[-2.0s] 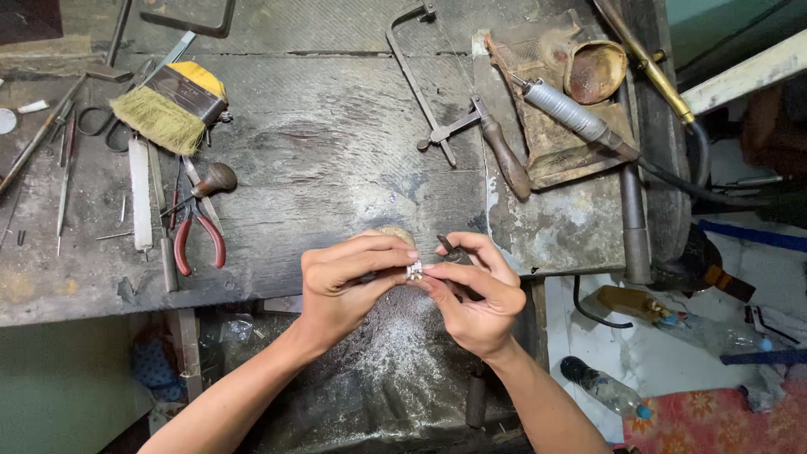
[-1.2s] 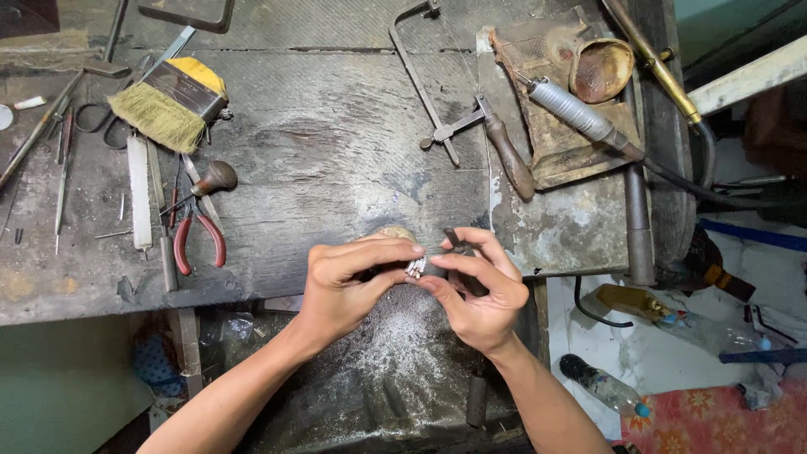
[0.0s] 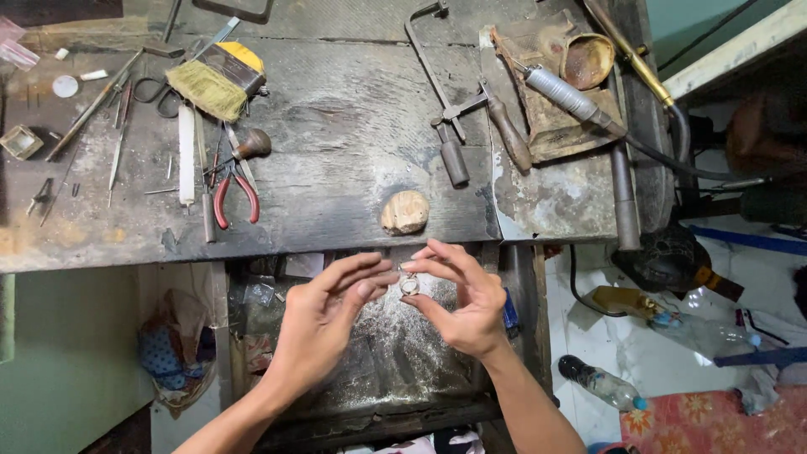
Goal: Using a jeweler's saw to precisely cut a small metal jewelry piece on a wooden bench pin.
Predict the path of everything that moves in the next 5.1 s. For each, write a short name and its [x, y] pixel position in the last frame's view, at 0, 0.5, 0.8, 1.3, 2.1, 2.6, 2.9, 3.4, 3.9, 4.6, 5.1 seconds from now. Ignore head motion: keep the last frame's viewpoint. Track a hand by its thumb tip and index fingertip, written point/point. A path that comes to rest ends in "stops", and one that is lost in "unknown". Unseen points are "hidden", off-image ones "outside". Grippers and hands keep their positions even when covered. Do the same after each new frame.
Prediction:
silver ring: [409, 284] [348, 222] [366, 204] [394, 190] [408, 212] [413, 224] [412, 228] [412, 239] [416, 244] [416, 242] [408, 243]
tiny pale purple gemstone: hidden hidden hidden hidden hidden [419, 222] [420, 226] [425, 245] [427, 252] [425, 249] hidden
left hand: [371, 286]/[380, 259] [346, 225]/[349, 217] [368, 217]/[355, 193] [395, 207]/[382, 165] [412, 219]/[403, 188] [415, 228]/[404, 195] [414, 233]/[405, 203] [412, 252]/[403, 220] [410, 257]/[408, 222] [408, 253]/[410, 224] [402, 250]/[396, 225]
right hand: [402, 297]/[432, 240] [421, 273]/[434, 239] [418, 181]/[405, 170] [415, 167]/[414, 163] [420, 215]/[432, 216] [422, 231]/[429, 216] [424, 236]/[427, 222] [425, 252]/[430, 240] [428, 256]/[432, 246] [426, 252]/[431, 242] [420, 245]/[421, 240]

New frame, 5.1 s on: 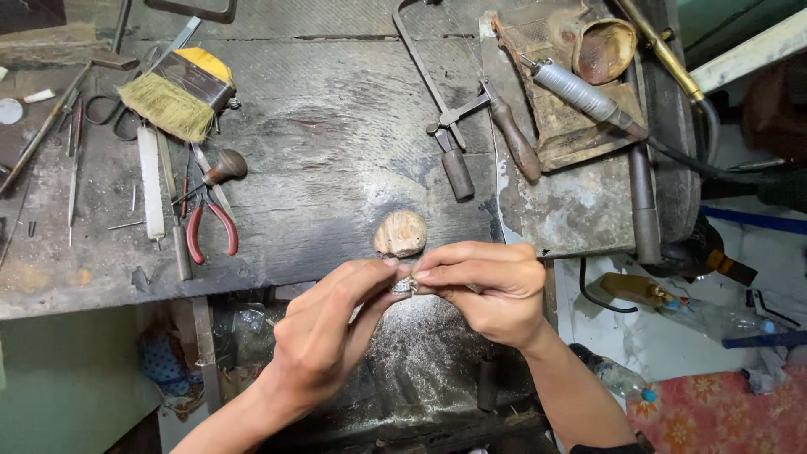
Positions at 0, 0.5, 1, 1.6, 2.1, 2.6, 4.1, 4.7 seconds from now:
silver ring: [403, 288] [364, 225] [372, 250] [401, 247] [407, 241] stops
jeweler's saw with wooden handle: [464, 98] [464, 98] [465, 100] [509, 222] [421, 249] [423, 246] [447, 245] [443, 239]
left hand: [397, 294]/[389, 269] [370, 232]/[359, 206] [379, 260]/[379, 241] [406, 247]/[407, 239] [406, 243]/[406, 249] [405, 242]/[406, 240] stops
right hand: [418, 284]/[419, 280] [392, 220]/[388, 219] [511, 136]/[517, 120] [505, 312]/[508, 267] [441, 319]/[438, 289] [435, 315]/[438, 291] [440, 316]/[437, 288] [436, 311]/[434, 281]

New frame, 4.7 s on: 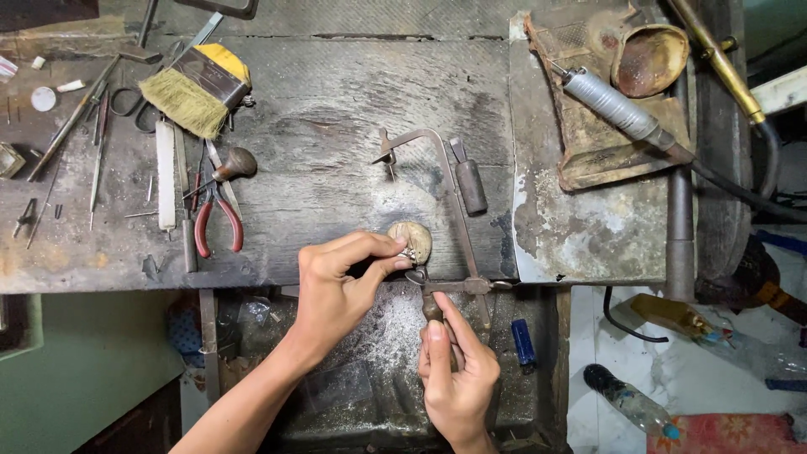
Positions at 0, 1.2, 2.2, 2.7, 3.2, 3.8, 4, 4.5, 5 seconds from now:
jeweler's saw with wooden handle: [444, 259] [435, 288] [424, 267] [448, 258] [452, 288] [440, 295] [431, 268] [496, 295] [416, 281]
right hand: [434, 330]/[437, 297] [442, 365]/[448, 335] [437, 334]/[447, 305] [440, 331]/[441, 294] [442, 358]/[449, 326] [445, 371]/[448, 346] [432, 337]/[437, 307] [478, 368]/[485, 344] [444, 353]/[449, 319]

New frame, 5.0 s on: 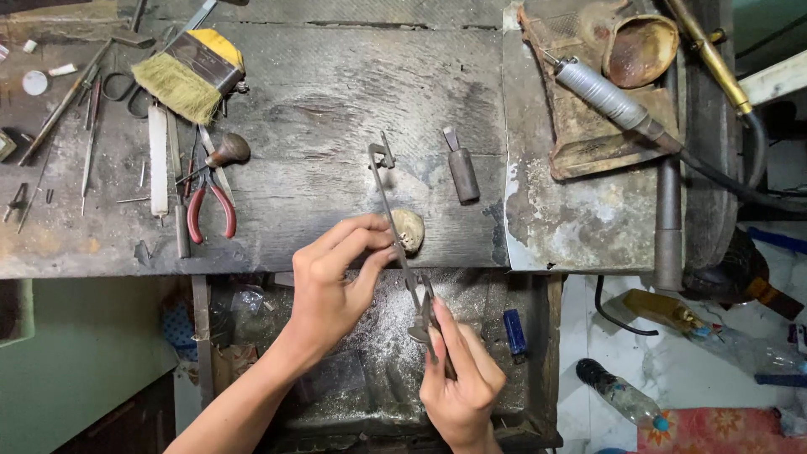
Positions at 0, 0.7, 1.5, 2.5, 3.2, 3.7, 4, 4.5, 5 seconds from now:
jeweler's saw with wooden handle: [406, 266] [397, 261] [426, 279] [416, 261] [416, 261] [431, 248] [428, 246] [433, 245] [436, 264]
right hand: [433, 336]/[439, 303] [427, 320]/[430, 290] [431, 345]/[433, 331] [426, 326]/[434, 301] [428, 327]/[436, 298] [428, 318]/[430, 292] [423, 317]/[427, 289] [423, 316]/[425, 286] [425, 331]/[426, 301]

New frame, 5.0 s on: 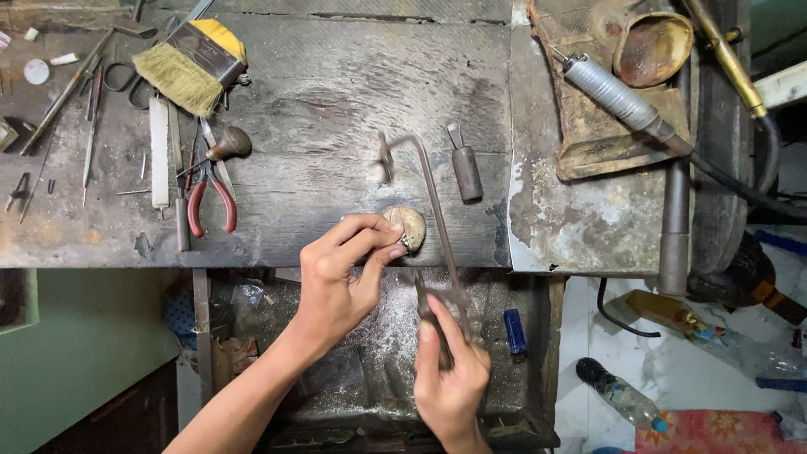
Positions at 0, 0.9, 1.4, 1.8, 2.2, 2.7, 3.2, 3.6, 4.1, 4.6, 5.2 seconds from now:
jeweler's saw with wooden handle: [438, 262] [457, 280] [439, 266] [418, 262] [411, 255] [411, 252] [398, 258] [428, 290] [411, 245] [421, 291] [416, 278]
left hand: [396, 242]/[400, 239] [396, 243]/[397, 239] [406, 252]/[401, 230] [400, 245]/[402, 237] [397, 242]/[393, 233] [395, 242]/[401, 239] [382, 239]/[388, 251] [395, 240]/[396, 236] [397, 240]/[395, 240] stops
right hand: [424, 330]/[427, 300] [453, 355]/[459, 334] [445, 341]/[449, 322] [435, 329]/[441, 301] [429, 322]/[437, 295] [428, 320]/[434, 293] [426, 323]/[430, 295] [434, 356]/[441, 335] [423, 311]/[430, 284] [436, 361]/[444, 329] [433, 340]/[437, 315]

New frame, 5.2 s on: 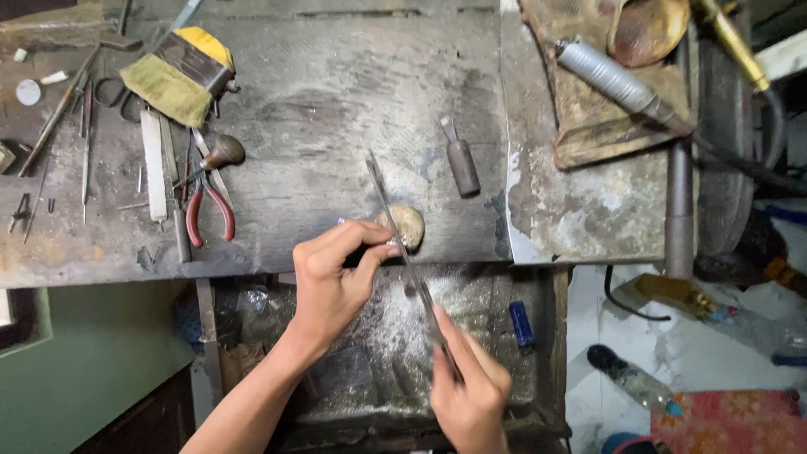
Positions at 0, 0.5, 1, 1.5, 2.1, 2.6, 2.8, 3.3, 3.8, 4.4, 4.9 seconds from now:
jeweler's saw with wooden handle: [415, 276] [399, 254] [391, 253] [406, 274] [413, 264] [411, 253] [418, 269] [438, 265] [441, 267] [406, 257] [402, 254]
right hand: [435, 338]/[437, 312] [427, 316]/[432, 288] [425, 308]/[426, 284] [436, 338]/[439, 310] [426, 330]/[437, 302] [427, 317]/[433, 290] [432, 334]/[438, 308] [449, 333]/[456, 311] [453, 338]/[458, 316] [434, 326]/[436, 297] [429, 320]/[430, 291]

